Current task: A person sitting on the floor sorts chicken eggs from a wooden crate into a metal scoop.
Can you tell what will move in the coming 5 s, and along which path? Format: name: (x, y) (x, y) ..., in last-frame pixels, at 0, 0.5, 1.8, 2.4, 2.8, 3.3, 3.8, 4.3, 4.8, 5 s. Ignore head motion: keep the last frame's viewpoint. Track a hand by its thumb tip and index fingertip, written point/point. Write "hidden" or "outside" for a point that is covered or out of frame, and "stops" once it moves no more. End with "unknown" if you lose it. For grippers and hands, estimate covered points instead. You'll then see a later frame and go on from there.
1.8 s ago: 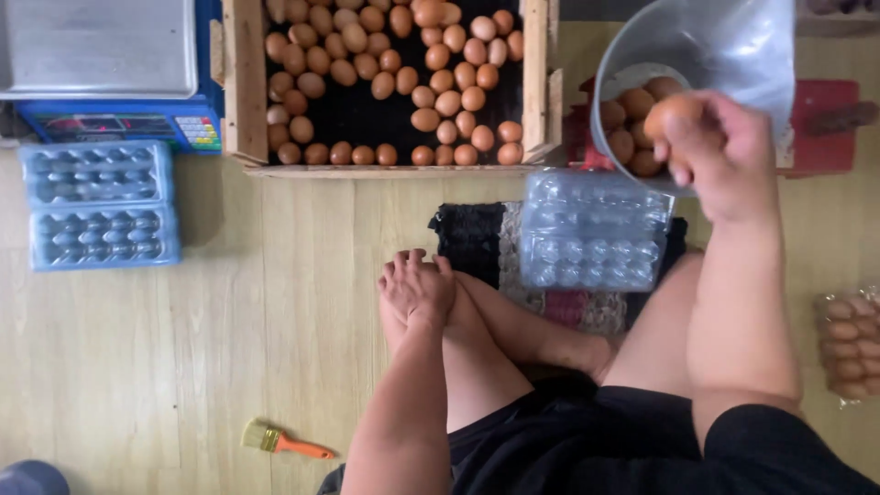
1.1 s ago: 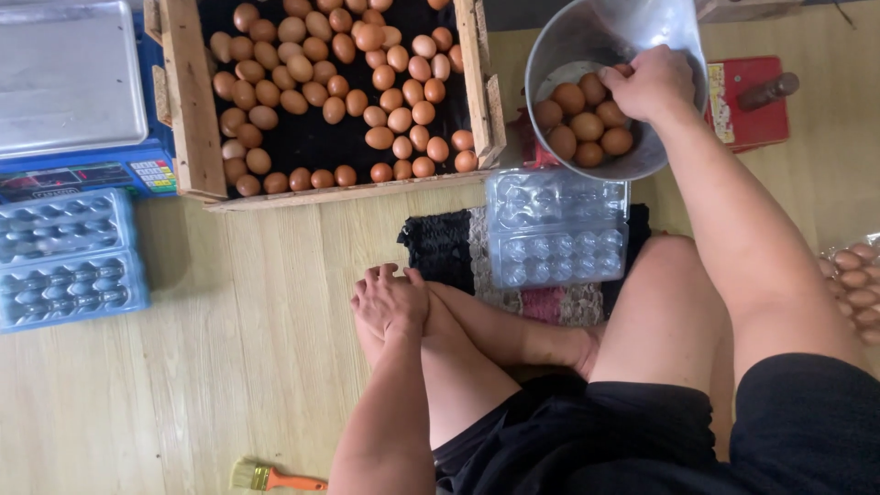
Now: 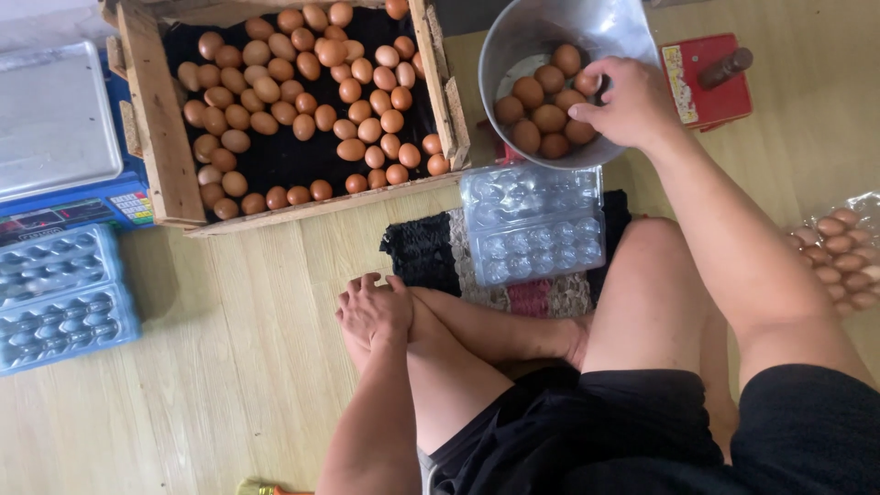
left hand: (391, 277)/(379, 278) (393, 275)/(378, 277) (405, 311)/(395, 305) (409, 312)/(394, 306) (411, 300)/(396, 297) (402, 278)/(391, 282) (406, 283)/(394, 286) (399, 312)/(359, 307) (335, 299)/(312, 314) (341, 300)/(320, 311)
right hand: (570, 109)/(581, 85) (774, 252)/(777, 271) (758, 372)/(738, 386) (734, 353)/(715, 365) (733, 293)/(737, 285) (643, 250)/(662, 238) (645, 251)/(662, 241) (661, 129)/(671, 125) (581, 106)/(574, 94) (580, 110)/(570, 85)

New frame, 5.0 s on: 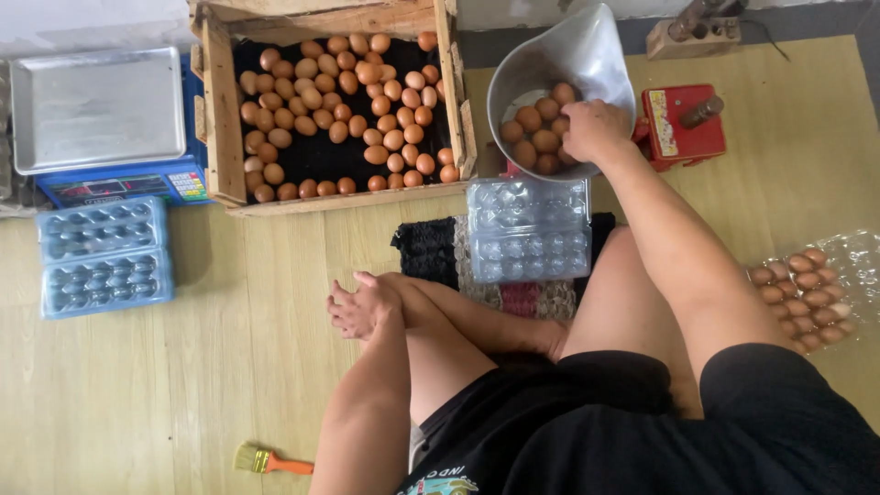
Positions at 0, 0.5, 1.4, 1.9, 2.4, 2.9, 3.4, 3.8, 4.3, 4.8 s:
brown egg: (564, 94) (552, 96) (549, 100) (549, 99) (506, 95) (311, 158) (303, 140) stops
left hand: (352, 274)/(333, 284) (358, 271)/(348, 277) (361, 271)/(355, 277) (360, 269)/(354, 277) (369, 268)/(368, 270) stops
right hand: (569, 131)/(563, 111) (546, 114)/(542, 82) (556, 122)/(556, 110) (557, 116)/(560, 97) (498, 105)/(512, 80) (311, 169)/(315, 157) (331, 122)/(333, 120) (351, 186)/(350, 185) (355, 182)/(359, 178) (369, 119)/(365, 96)

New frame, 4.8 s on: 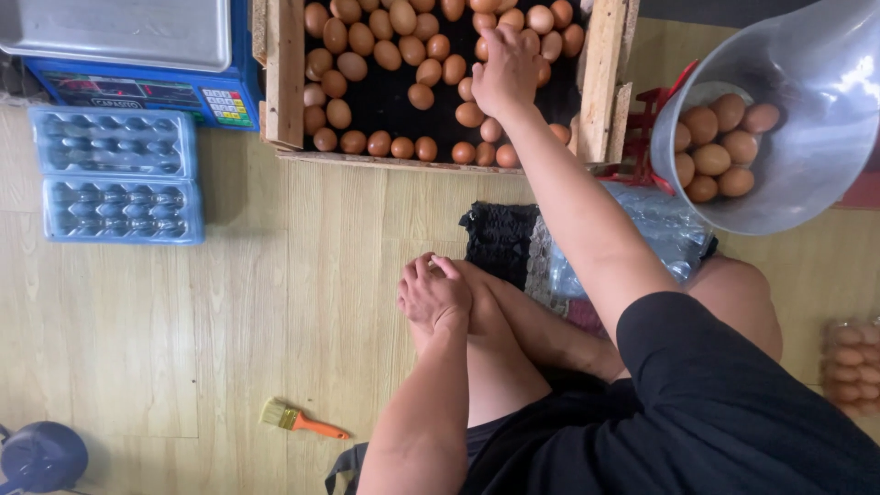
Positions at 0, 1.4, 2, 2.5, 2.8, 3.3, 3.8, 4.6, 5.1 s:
brown egg: (487, 66) (776, 137) (646, 180) (447, 72) (465, 97) (433, 119) stops
pale tan egg: hidden (426, 25) (426, 25) (426, 25) (426, 25) (408, 25) (416, 109) (759, 115) (729, 125)
right hand: (477, 65)/(480, 31) (747, 144)/(782, 122) (627, 196)/(643, 158) (445, 89)/(450, 64) (468, 96)/(461, 75) (392, 55)/(396, 39) (422, 130)/(409, 92) (769, 139)/(759, 102) (769, 158)/(788, 127)

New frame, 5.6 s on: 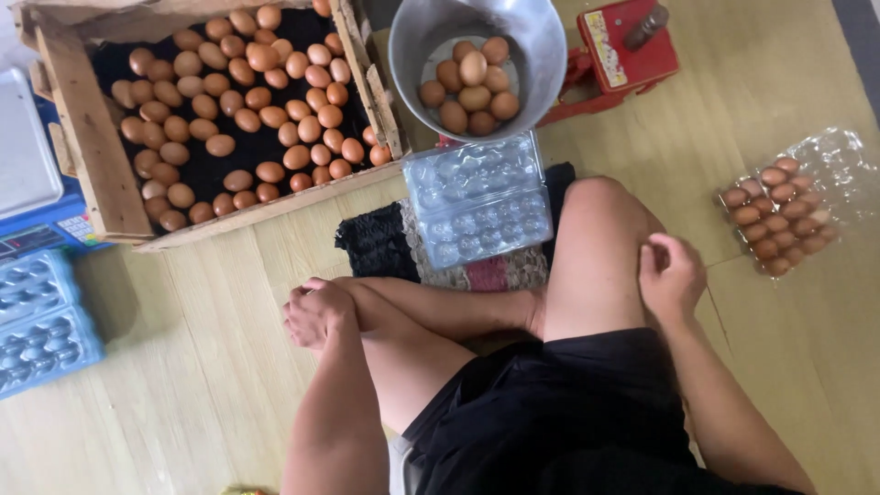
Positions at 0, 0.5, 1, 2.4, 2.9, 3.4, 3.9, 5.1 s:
left hand: (304, 287)/(308, 292) (309, 299)/(314, 303) (318, 274)/(319, 285) (310, 255)/(314, 276) stops
right hand: (646, 248)/(652, 239) (646, 248)/(648, 244) (625, 173)/(625, 172) (606, 72)/(624, 55) (643, 168)/(647, 169) (628, 163)/(635, 167) (626, 163)/(631, 165) (624, 163)/(627, 166)

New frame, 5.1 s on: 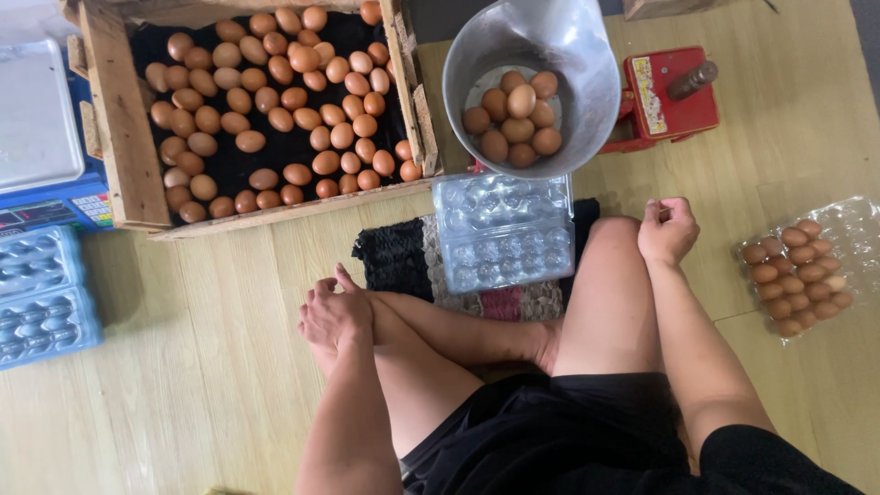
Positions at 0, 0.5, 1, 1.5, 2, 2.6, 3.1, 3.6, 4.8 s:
brown egg: (495, 103) (495, 103) (495, 103) (494, 103) (493, 102) (498, 47) (293, 136) (307, 148) (307, 148)
brown egg: hidden hidden hidden hidden hidden hidden hidden (331, 29) (510, 90)
right hand: (656, 203)/(659, 207) (656, 203)/(659, 206) (628, 133)/(632, 130) (501, 119)/(500, 123) (495, 114)/(474, 87) (494, 59)/(475, 38) (294, 149)/(276, 124) (321, 45)/(315, 31) (500, 94)/(507, 71)

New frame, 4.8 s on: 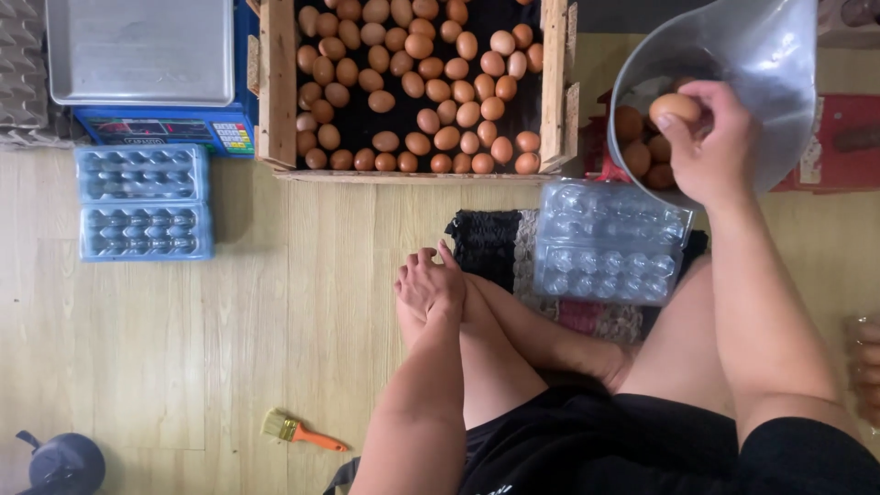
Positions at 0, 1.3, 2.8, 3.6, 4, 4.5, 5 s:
brown egg: (674, 111) (643, 89) (645, 102) stops
left hand: (441, 242)/(433, 253) (442, 240)/(433, 251) (590, 432)/(566, 422) (585, 453)/(568, 454) (590, 418)/(575, 395) (440, 278)/(414, 269) (440, 266)/(428, 260)
right hand: (664, 114)/(680, 91) (642, 99)/(647, 75) (666, 461)/(675, 454) (742, 404)/(737, 402) (729, 379)/(731, 384) (707, 348)/(712, 352) (550, 272)/(553, 275)

